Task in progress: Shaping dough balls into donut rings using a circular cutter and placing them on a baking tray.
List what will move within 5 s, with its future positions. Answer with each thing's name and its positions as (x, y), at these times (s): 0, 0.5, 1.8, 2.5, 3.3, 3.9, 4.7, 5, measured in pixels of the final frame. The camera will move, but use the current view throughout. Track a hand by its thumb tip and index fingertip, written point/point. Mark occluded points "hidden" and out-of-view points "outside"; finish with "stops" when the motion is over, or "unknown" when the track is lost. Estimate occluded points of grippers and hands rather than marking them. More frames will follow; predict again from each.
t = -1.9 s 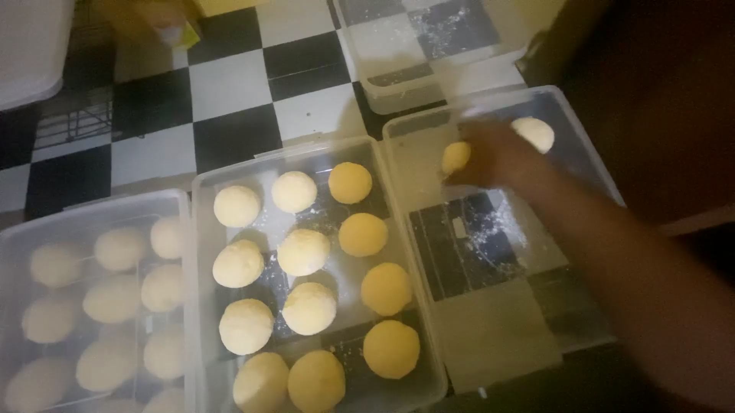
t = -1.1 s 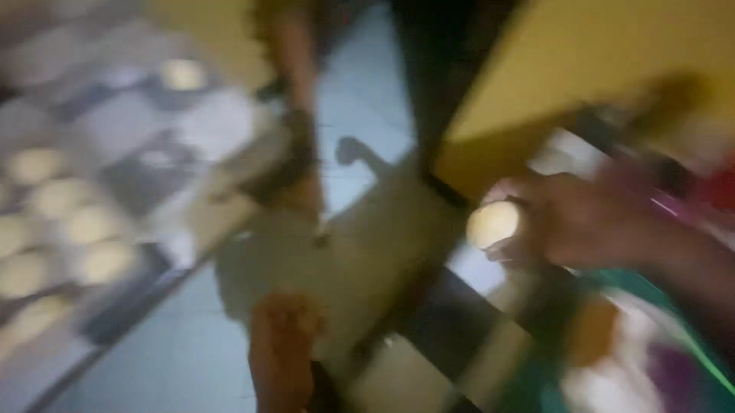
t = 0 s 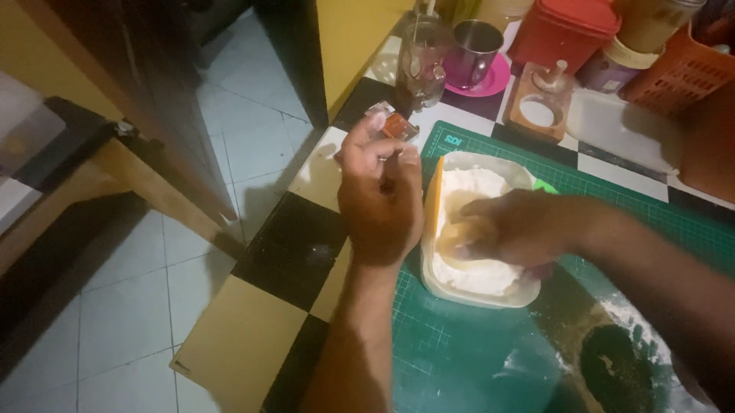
pale dough piece: (462, 239) (457, 254) (454, 242) (619, 288) (718, 409) outside stops
round wooden press with peg handle: hidden hidden hidden outside outside outside (697, 385) (691, 386)
left hand: (409, 151)/(384, 119) (418, 156)/(396, 123) (429, 159)/(407, 124) (426, 161)/(418, 127) (619, 298)/(617, 285) (676, 342)/(699, 304) (672, 343)/(693, 307) (666, 340)/(693, 307)
right hand: (453, 264)/(452, 246) (453, 277)/(457, 254) (470, 263)/(441, 235) (589, 316)/(556, 270) (659, 357)/(639, 340) (725, 374)/(711, 358) (646, 367)/(633, 366) (643, 366)/(632, 361)

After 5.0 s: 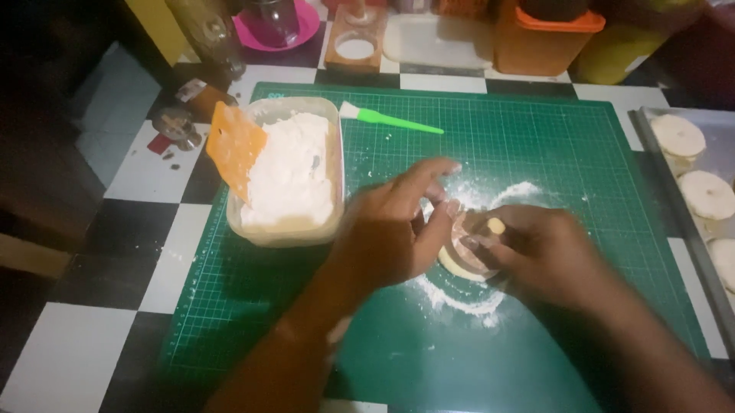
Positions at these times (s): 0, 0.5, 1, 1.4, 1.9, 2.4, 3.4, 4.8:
round wooden press with peg handle: (480, 241) (480, 245) (467, 251) (478, 253) (478, 250) (469, 255) (473, 249) (479, 259)
right hand: (477, 244)/(471, 244) (481, 246)/(473, 243) (462, 250)/(454, 240) (476, 250)/(469, 238) (471, 251)/(466, 236) (463, 254)/(456, 241) (463, 246)/(460, 236) (473, 259)/(469, 253)

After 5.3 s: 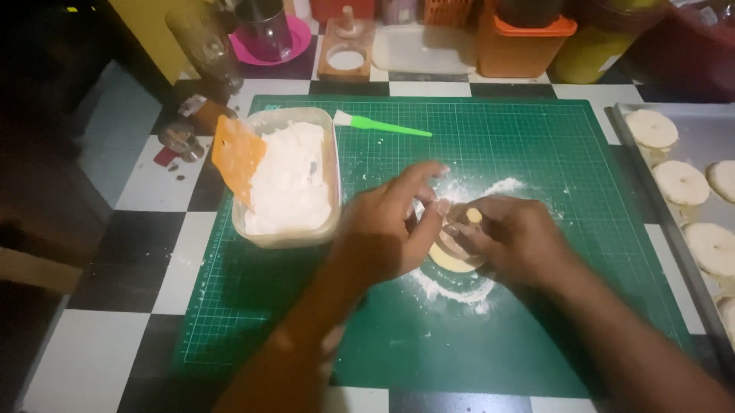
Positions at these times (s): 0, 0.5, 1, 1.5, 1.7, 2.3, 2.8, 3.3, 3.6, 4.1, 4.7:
round wooden press with peg handle: (464, 232) (459, 245) (460, 246) (475, 236) (510, 214) (481, 230) (463, 245) (503, 215) (521, 199) stops
right hand: (466, 234)/(455, 228) (458, 239)/(449, 237) (457, 244)/(451, 244) (472, 225)/(462, 222) (495, 215)/(481, 217) (472, 237)/(465, 232) (458, 245)/(449, 241) (496, 209)/(485, 208) (529, 194)/(537, 166) (472, 275)/(462, 243) (467, 276)/(473, 274)

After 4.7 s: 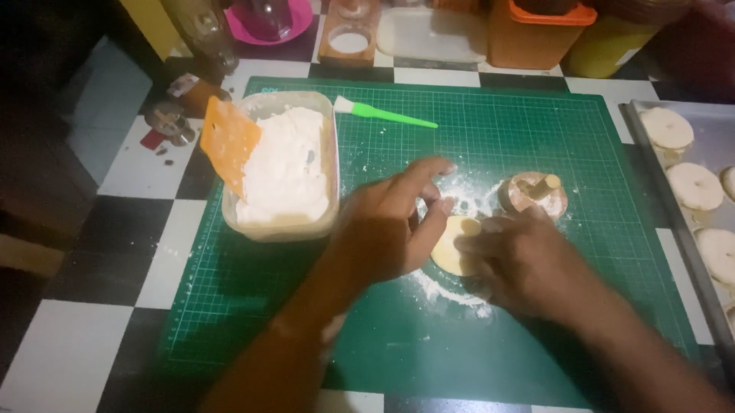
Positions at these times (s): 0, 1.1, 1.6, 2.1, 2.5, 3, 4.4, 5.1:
pale dough piece: (459, 245) (452, 245) (452, 247) (449, 244) (450, 251) (450, 240) (459, 278) (455, 244)
right hand: (469, 275)/(476, 274) (468, 264)/(472, 267) (460, 268)/(471, 267) (453, 273)/(460, 272) (454, 286)/(464, 276) (455, 274)/(457, 267) (464, 269)/(467, 262) (475, 275)/(473, 264)

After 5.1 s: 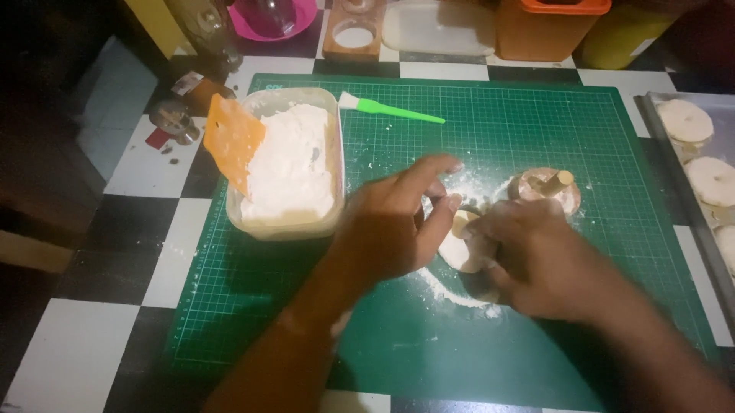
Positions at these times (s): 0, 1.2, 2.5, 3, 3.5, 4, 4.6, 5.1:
pale dough piece: (464, 242) (457, 258) (462, 241) (463, 229) stops
round wooden press with peg handle: (547, 193) (547, 193) (547, 193) (535, 197) (466, 239) (466, 241) (532, 210) (505, 275)
right hand: (483, 273)/(481, 261) (460, 286)/(477, 278) (467, 272)/(482, 270) (533, 184)/(535, 190) (460, 262)/(460, 240) (463, 245)/(455, 233) (529, 204)/(524, 212) (496, 278)/(505, 282)

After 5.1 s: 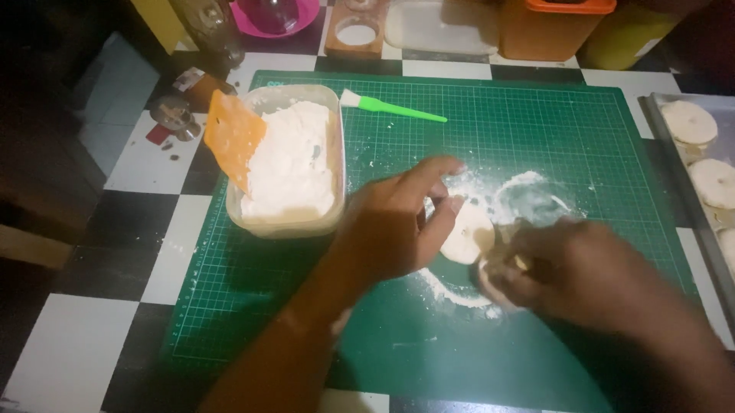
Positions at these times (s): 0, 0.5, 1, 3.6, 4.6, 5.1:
round wooden press with peg handle: (508, 276) (505, 283) (537, 228) hidden hidden hidden
yellow round liner: hidden hidden hidden hidden (470, 168) (449, 150)
left hand: (457, 202)/(461, 166) (459, 204)/(461, 165) (457, 203)/(462, 164) outside (450, 168)/(433, 146) (423, 152)/(412, 135)
right hand: (497, 279)/(507, 284) (495, 277)/(492, 278) (537, 223)/(555, 208) (553, 207)/(544, 226) (511, 171)/(491, 179) (475, 234)/(475, 219)

